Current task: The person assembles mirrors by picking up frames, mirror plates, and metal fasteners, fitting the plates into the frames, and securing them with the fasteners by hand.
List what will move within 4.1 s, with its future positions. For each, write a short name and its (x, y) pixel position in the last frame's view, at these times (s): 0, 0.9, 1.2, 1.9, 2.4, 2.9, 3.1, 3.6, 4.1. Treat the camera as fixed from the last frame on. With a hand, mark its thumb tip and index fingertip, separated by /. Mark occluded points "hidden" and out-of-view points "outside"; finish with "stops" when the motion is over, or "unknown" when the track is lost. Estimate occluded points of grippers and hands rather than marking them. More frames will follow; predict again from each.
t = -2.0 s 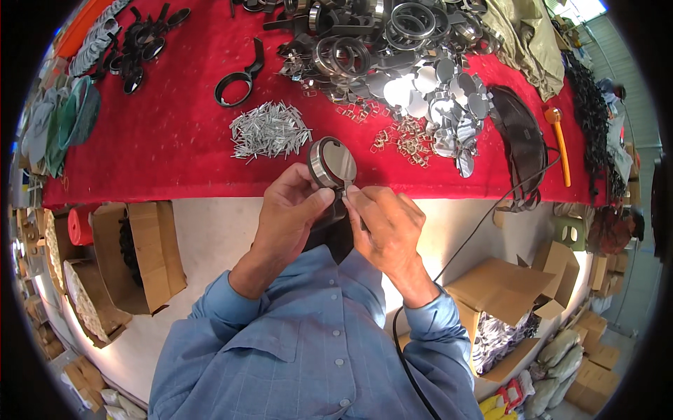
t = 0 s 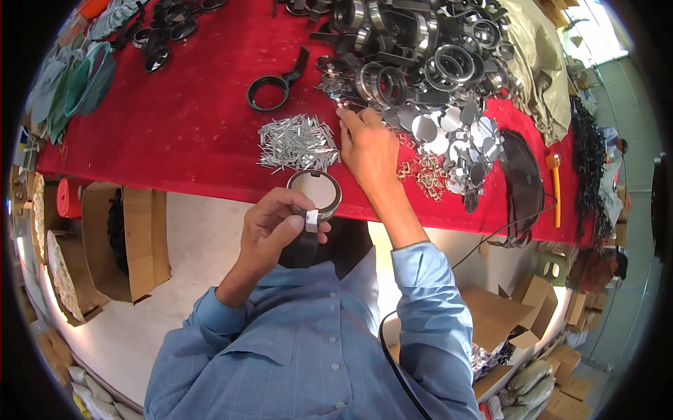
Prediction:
round mirror plate with tab: (314, 191) (304, 181) (313, 180) hidden hidden (314, 187) (316, 189) (323, 186) (330, 185)
small black hand tool: hidden (379, 178) (378, 189) (369, 219) (352, 150) (364, 167) (368, 203) (353, 227) (348, 233)
small wire spring clip: hidden hidden (357, 175) (330, 206) (313, 202) hidden hidden hidden hidden
thin metal pin: hidden hidden hidden hidden (328, 148) (344, 154) (337, 193) (324, 201) hidden
left hand: (298, 219)/(308, 206) (284, 201)/(295, 188) (296, 193)/(308, 181) (318, 205)/(327, 191) (297, 202)/(310, 190) (293, 203)/(304, 188) (295, 204)/(304, 188) (304, 207)/(310, 191) (315, 209)/(319, 191)
right hand: (347, 127)/(344, 114) (369, 170)/(372, 159) (361, 180)/(363, 174) (337, 215)/(340, 199) (343, 149)/(344, 143) (352, 162)/(358, 158) (349, 197)/(351, 187) (332, 219)/(337, 197) (336, 218)/(328, 189)

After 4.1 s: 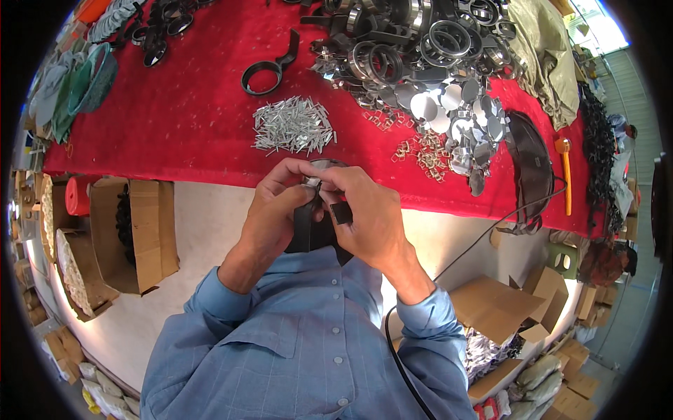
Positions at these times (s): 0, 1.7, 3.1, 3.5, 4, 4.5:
black and steel ring frame with handle: (319, 178) (235, 108) (206, 31) stops
round mirror plate with tab: (323, 165) (236, 104) (206, 30) stops
black and steel ring frame with handle: (261, 78) (261, 78) (228, 89) (302, 127) (341, 159) (338, 166)
round mirror plate with tab: hidden hidden (367, 133) (352, 167) (354, 155) (349, 163)
small black hand tool: (341, 212) (345, 191) (412, 160) (383, 191) (381, 211) (378, 215)
left hand: (308, 190)/(313, 171) (261, 154)/(238, 113) (198, 97)/(230, 62) (300, 157)/(307, 117) (337, 180)/(345, 171) (336, 186)/(341, 175)
right hand: (330, 198)/(318, 166) (339, 195)/(342, 180) (397, 150)/(399, 142) (390, 190)/(383, 178) (366, 190)/(373, 188) (358, 199)/(362, 195)

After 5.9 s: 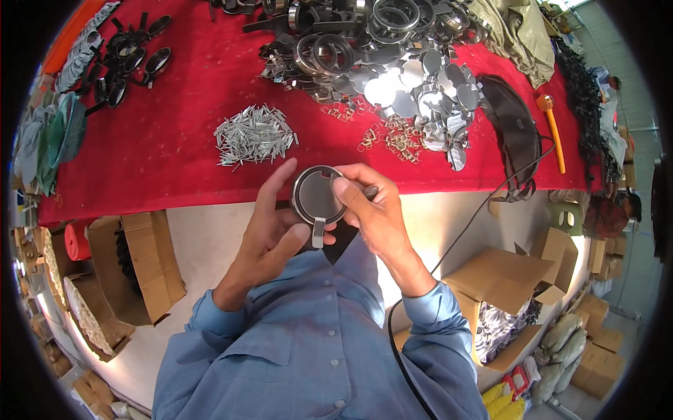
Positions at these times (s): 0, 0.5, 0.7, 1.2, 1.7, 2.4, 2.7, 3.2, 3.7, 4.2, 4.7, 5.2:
black and steel ring frame with handle: (321, 194) (299, 192) (291, 188) (279, 182) (284, 180) (291, 186) (280, 183) (267, 182) (268, 180) (274, 184) (272, 185) (269, 181)
round mirror plate with tab: (319, 194) (300, 189) (291, 184) (278, 177) (283, 173) (284, 174) (284, 174) (271, 172) (271, 171) (276, 172) (270, 171) (268, 166)
small black hand tool: (369, 192) (366, 166) (356, 173) (360, 175) (365, 178) (347, 196) (335, 143) (335, 155) (334, 168) (318, 207) (307, 207) (305, 206)
small wire spring clip: hidden hidden (336, 152) (335, 159) (335, 167) (298, 184) (281, 186) (267, 188) hidden hidden hidden hidden
thin metal pin: hidden hidden hidden hidden hidden hidden hidden (300, 136) (305, 162) (279, 186) (274, 183) (275, 179)
left hand: (309, 227)/(305, 176) (289, 224)/(299, 205) (283, 221)/(291, 201) (269, 212)/(276, 190) (275, 200)/(283, 182) (281, 186)/(292, 171) (262, 187)/(276, 173) (250, 189)/(264, 175) (256, 194)/(264, 175) (261, 198)/(268, 177) (261, 196)/(265, 177) (260, 191)/(261, 172)
right hand: (340, 182)/(329, 177) (363, 161)/(361, 149) (357, 167)/(342, 153) (353, 163)/(330, 148) (346, 175)/(340, 164) (311, 192)/(304, 176) (319, 141)/(320, 131) (307, 138)/(314, 134) (311, 169)/(312, 160) (296, 196)/(288, 180) (286, 198)/(282, 167) (283, 204)/(279, 161)

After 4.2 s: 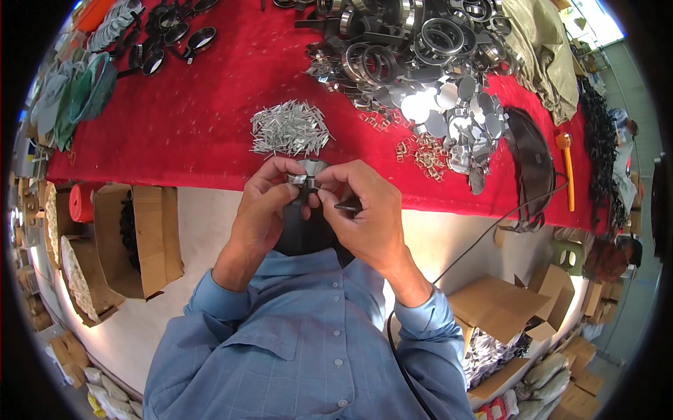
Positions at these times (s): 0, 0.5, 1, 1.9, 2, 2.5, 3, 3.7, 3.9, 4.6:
black and steel ring frame with handle: (307, 178) (304, 179) (304, 175) (268, 164) (267, 164) (275, 158) (272, 159) (208, 35) (202, 38) (202, 38)
round mirror plate with tab: (311, 167) (305, 165) (306, 160) (272, 164) (271, 164) (279, 158) (272, 158) (209, 34) (202, 36) (202, 36)
small black hand tool: (348, 207) (338, 206) (336, 204) hidden hidden hidden (326, 188) (338, 172) (394, 146) (435, 146)
left hand: (292, 189)/(301, 171) (292, 188)/(298, 170) (292, 183)/(295, 165) (307, 207)/(293, 184) (305, 205)/(292, 184) (305, 196)/(301, 179) (298, 200)/(287, 175) (203, 49)/(203, 25) (266, 55)/(270, 35) (310, 33)/(310, 18)
right hand: (328, 193)/(325, 176) (318, 194)/(320, 162) (314, 199)/(319, 156) (285, 211)/(309, 187) (287, 210)/(309, 192) (299, 201)/(312, 189) (293, 202)/(323, 166) (337, 176)/(340, 164) (394, 146)/(401, 135) (422, 129)/(427, 129)

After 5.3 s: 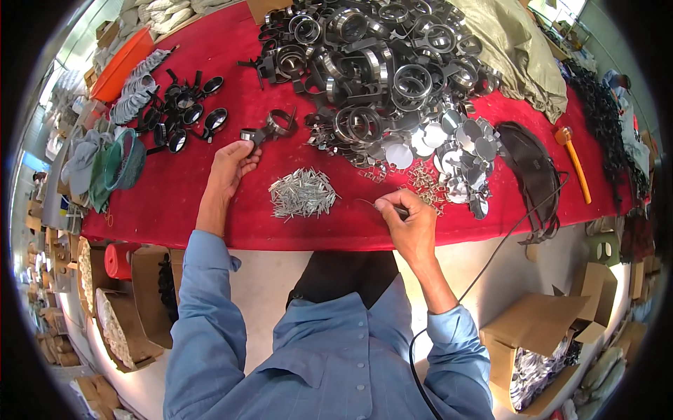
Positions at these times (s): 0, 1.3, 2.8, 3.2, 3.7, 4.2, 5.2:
black and steel ring frame with handle: (251, 138) (256, 171) (340, 227) (338, 232) (356, 248) (358, 252) (375, 257)
black and steel ring frame with handle: (280, 123) (298, 149) stops
round mirror plate with tab: hidden hidden (347, 224) (337, 232) (357, 253) (365, 260) (381, 263)
small black hand tool: (399, 211) (396, 215) (376, 265) (365, 280) (396, 250) (398, 255) (401, 263)
left hand: (249, 141)/(255, 144) (263, 188)/(239, 156) (346, 262)/(347, 236) (326, 238)/(339, 228) (352, 265)/(358, 240) (363, 277)/(367, 262) (375, 282)/(380, 271)
right hand: (381, 202)/(385, 203) (379, 206)/(381, 207) (362, 255)/(362, 246) (342, 275)/(345, 262) (367, 243)/(371, 222) (376, 255)/(366, 243) (387, 257)/(394, 248)

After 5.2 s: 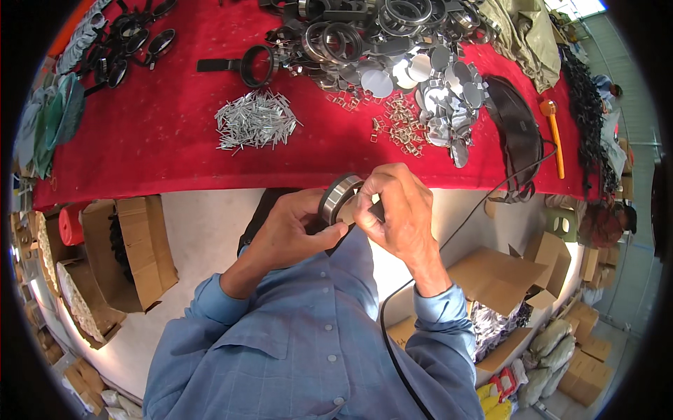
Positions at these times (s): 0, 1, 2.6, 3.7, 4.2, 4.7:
black and steel ring frame with handle: (343, 201) (326, 200) (335, 202) (339, 200) (365, 205) (369, 202)
round mirror plate with tab: (350, 208) (333, 205) (339, 206) (339, 202) (365, 206) (370, 205)
small black hand tool: (376, 210) (476, 201) (482, 211) (484, 211) (423, 219) (412, 214)
left hand: (343, 231)/(349, 217) (325, 227)/(332, 212) (328, 224)/(339, 211) (331, 220)/(341, 202) (355, 226)/(369, 208) (357, 216)/(374, 201)
right hand: (358, 201)/(370, 192) (464, 188)/(461, 188) (476, 200)/(482, 188) (477, 199)/(481, 188) (398, 213)/(396, 179) (390, 207)/(385, 175)

